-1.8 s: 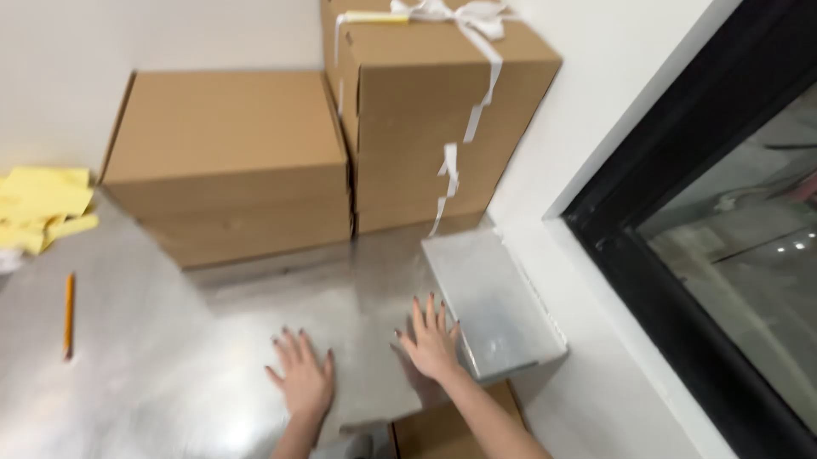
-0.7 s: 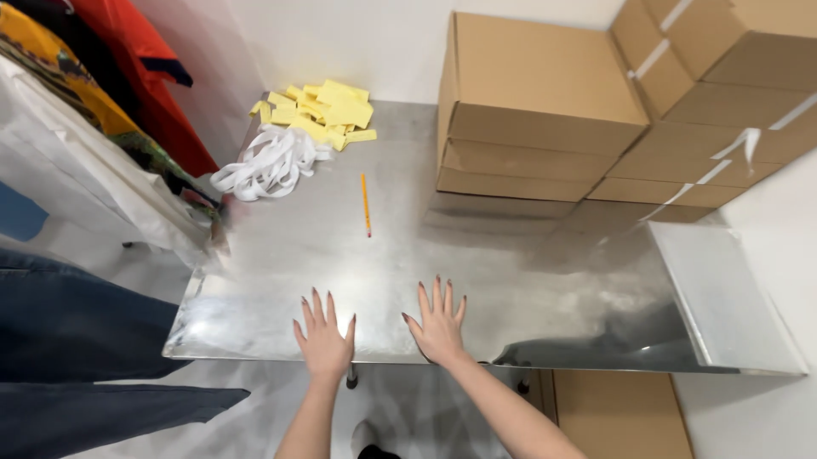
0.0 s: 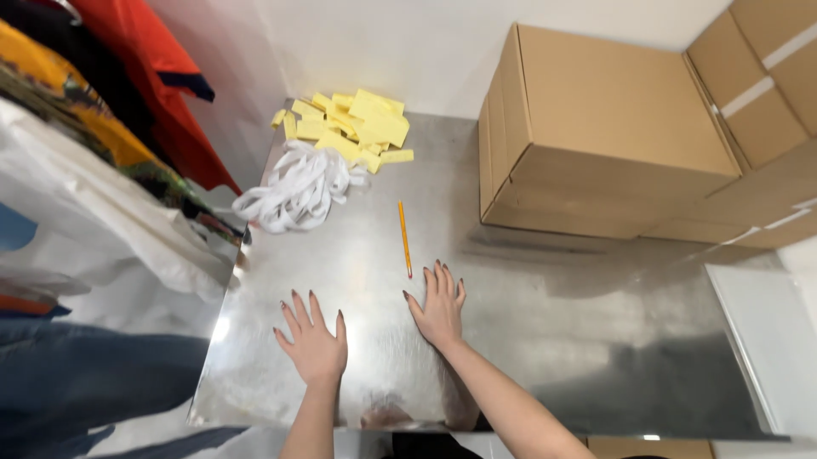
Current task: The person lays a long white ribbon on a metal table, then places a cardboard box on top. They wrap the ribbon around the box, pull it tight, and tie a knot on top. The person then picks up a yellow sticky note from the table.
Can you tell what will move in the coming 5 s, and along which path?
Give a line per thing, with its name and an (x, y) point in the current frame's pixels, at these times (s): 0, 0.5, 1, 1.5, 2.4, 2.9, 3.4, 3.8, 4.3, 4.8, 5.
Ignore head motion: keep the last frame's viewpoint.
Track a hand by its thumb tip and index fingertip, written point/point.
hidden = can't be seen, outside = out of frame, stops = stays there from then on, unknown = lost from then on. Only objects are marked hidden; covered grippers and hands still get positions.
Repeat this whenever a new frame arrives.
long white ribbon: hidden hidden hidden (299, 200) (339, 199) (361, 261) (418, 285) (476, 354) (496, 330) (547, 270) (571, 275)
orange pencil: (405, 240) (406, 208) (408, 195) stops
left hand: (339, 315)/(310, 292) (335, 284)/(306, 266) (333, 283)/(305, 263) (332, 282)/(304, 262) (332, 281)/(307, 264) (321, 293)/(294, 274) (432, 324)/(429, 319) (460, 355)/(442, 381) (413, 305)/(390, 316) (433, 275)/(415, 289) (455, 279)/(423, 300)
right hand: (408, 293)/(425, 272) (409, 229)/(417, 209) (361, 202)/(370, 178) (298, 227)/(304, 229) (409, 143)/(408, 147) (450, 274)/(451, 280) (522, 319)/(517, 322) (633, 288)/(629, 288) (736, 267)/(734, 275) (742, 264)/(742, 271) (783, 262)/(791, 267)

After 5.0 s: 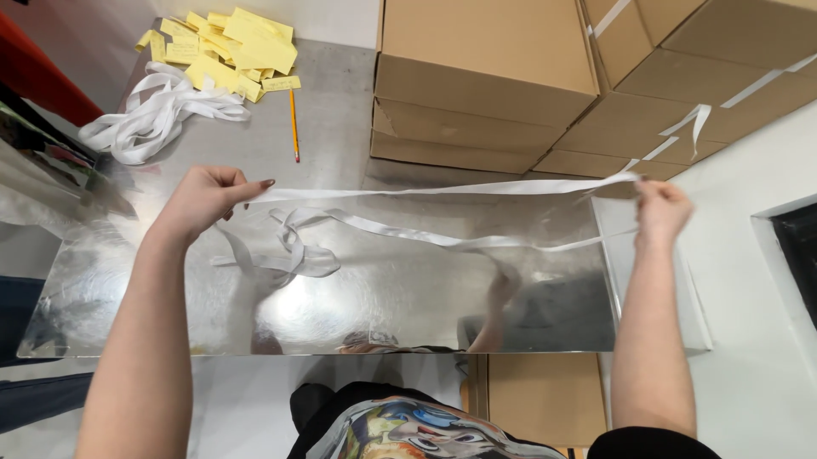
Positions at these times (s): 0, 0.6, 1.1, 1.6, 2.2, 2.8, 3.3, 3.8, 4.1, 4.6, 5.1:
long white ribbon: (421, 191) (417, 228) (396, 222) (400, 224) (445, 235) (445, 231) (441, 240) (452, 225) (449, 234) stops
left hand: (272, 186)/(228, 204) (234, 168)/(224, 199) (228, 236)/(206, 240) (400, 251)/(391, 225) (397, 253)/(385, 226) (374, 244)/(356, 222) (306, 242)/(294, 224) (384, 239)/(366, 217) (382, 240)/(363, 220) (355, 242)/(338, 222) (346, 227)/(331, 211)
right hand: (637, 183)/(642, 186) (642, 216)/(640, 211) (530, 253)/(527, 250) (437, 229)/(440, 220) (726, 235)/(732, 224) (501, 277)/(509, 264) (530, 254)/(528, 255) (502, 255)/(512, 234) (505, 262)/(517, 244) (501, 257)/(516, 238) (525, 224)/(536, 201)

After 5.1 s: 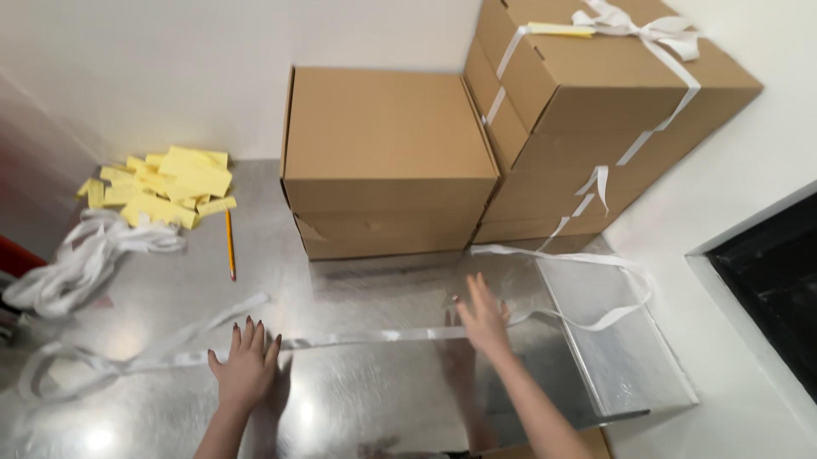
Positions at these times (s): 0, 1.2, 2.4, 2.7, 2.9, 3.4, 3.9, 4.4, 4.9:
long white ribbon: (377, 335) (377, 335) (377, 335) (377, 335) (377, 335) (377, 335) (377, 335) (377, 335) (225, 342)
flat brown cardboard box: (386, 134) (378, 162) (383, 212) (396, 263) (420, 328) (455, 434) (398, 357) stops
left hand: (276, 342)/(263, 326) (279, 181)/(272, 187) (293, 193)/(282, 179) (295, 259)/(284, 235) (319, 327)/(303, 295) outside/(322, 418) (291, 384)/(279, 358) (184, 369)/(193, 373) (189, 328)/(199, 334)
right hand: (461, 304)/(469, 278) (508, 233)/(505, 232) (494, 209)/(497, 194) (517, 275)/(522, 251) (546, 339)/(551, 307) (570, 434)/(568, 390) (490, 351)/(497, 320) (471, 323)/(477, 305) (524, 334)/(520, 327)

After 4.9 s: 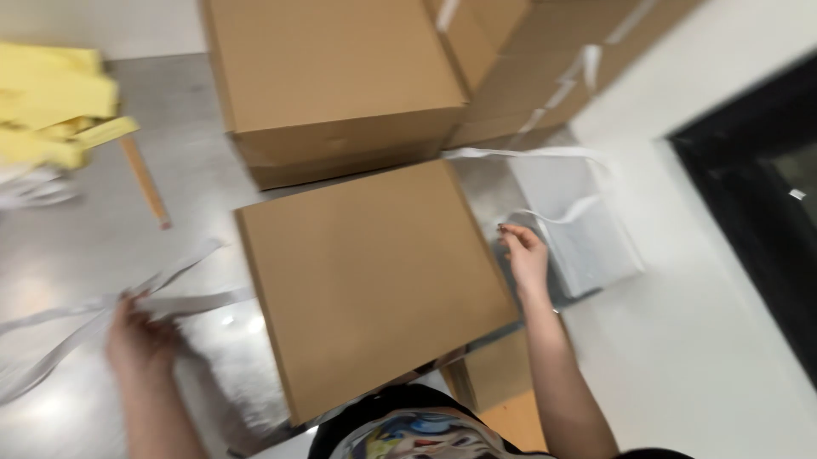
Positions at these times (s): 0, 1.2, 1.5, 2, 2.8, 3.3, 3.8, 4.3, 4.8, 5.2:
long white ribbon: (185, 303) (287, 244) (295, 248) (302, 251) (290, 236) (287, 304) (403, 259) (402, 250) (398, 246) (390, 248)
left hand: (127, 291)/(143, 296) (372, 223)/(383, 225) (395, 219)/(406, 229) (391, 221)/(405, 234) (332, 242)/(359, 229) (246, 356)/(281, 319) (427, 141)/(388, 146) (409, 163)/(387, 171) (326, 231)/(319, 223) (324, 263)/(322, 273)
right hand: (507, 235)/(503, 228) (509, 223)/(509, 218) (498, 238)/(500, 235) (524, 238)/(524, 241) (543, 168)/(500, 161) (227, 289)/(222, 277) (324, 278)/(328, 280) (423, 208)/(427, 229) (463, 198)/(459, 215) (448, 175)/(463, 189)

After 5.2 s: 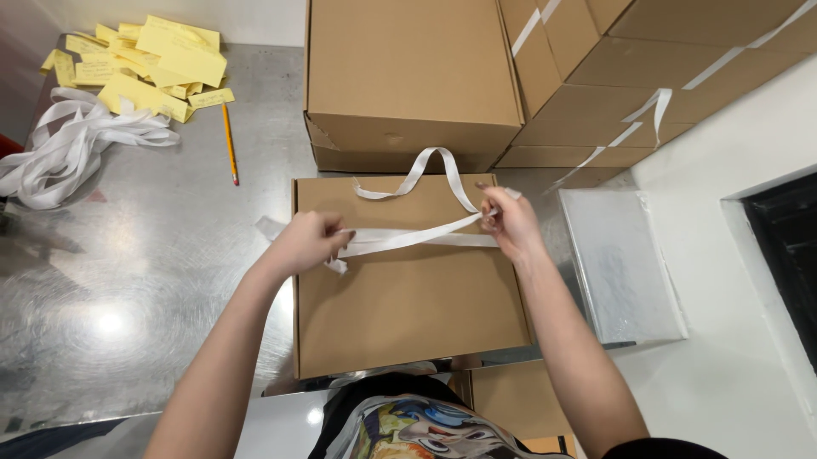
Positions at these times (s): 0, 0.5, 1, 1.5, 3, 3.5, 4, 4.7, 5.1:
long white ribbon: (408, 238) (393, 244) (400, 254) (396, 259) (394, 271) (402, 258) (403, 244) stops
left hand: (347, 239)/(343, 248) (352, 332)/(347, 345) (378, 335)/(367, 341) (370, 391)/(361, 388) (388, 252)/(381, 272) (419, 213)/(408, 220) (355, 100)/(361, 106) (359, 69)/(369, 74) (352, 50)/(338, 53)
right hand: (481, 184)/(492, 201) (406, 134)/(411, 136) (369, 283)/(390, 301) (392, 276)/(387, 271) (389, 323)/(387, 326) (397, 319)/(398, 323) (401, 320)/(401, 325) (439, 339)/(439, 354) (441, 340)/(443, 356)

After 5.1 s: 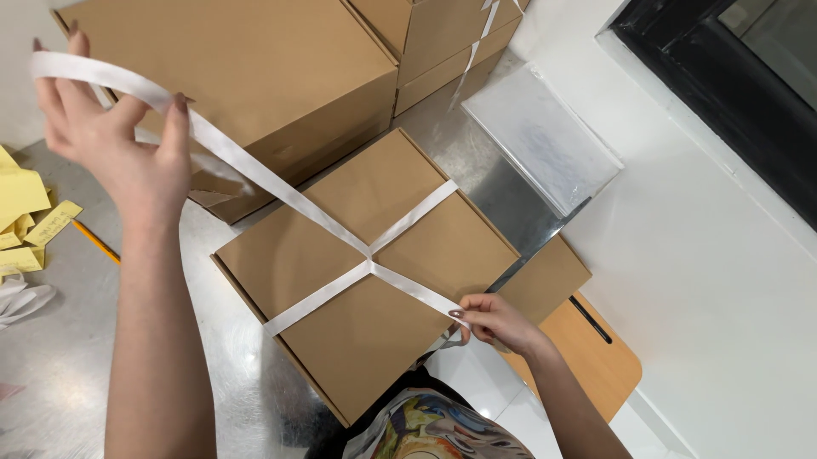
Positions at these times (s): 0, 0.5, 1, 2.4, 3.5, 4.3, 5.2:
long white ribbon: (370, 258) (383, 267) (386, 266) (391, 259) (386, 253) (439, 270) (418, 184)
flat brown cardboard box: (368, 268) (368, 268) (368, 268) (367, 267) (360, 264) (415, 281) (422, 240)
left hand: (183, 102)/(170, 112) (257, 170)/(244, 173) (328, 214)/(298, 187) (331, 195)/(304, 183) (329, 193)/(306, 190) (382, 211)/(360, 204) (316, 165)/(306, 155)
right hand: (452, 314)/(462, 326) (473, 317)/(472, 322) (470, 316)/(471, 324) (481, 347)/(483, 351) (452, 327)/(458, 333) (497, 349)/(499, 357) (503, 249)/(501, 257)

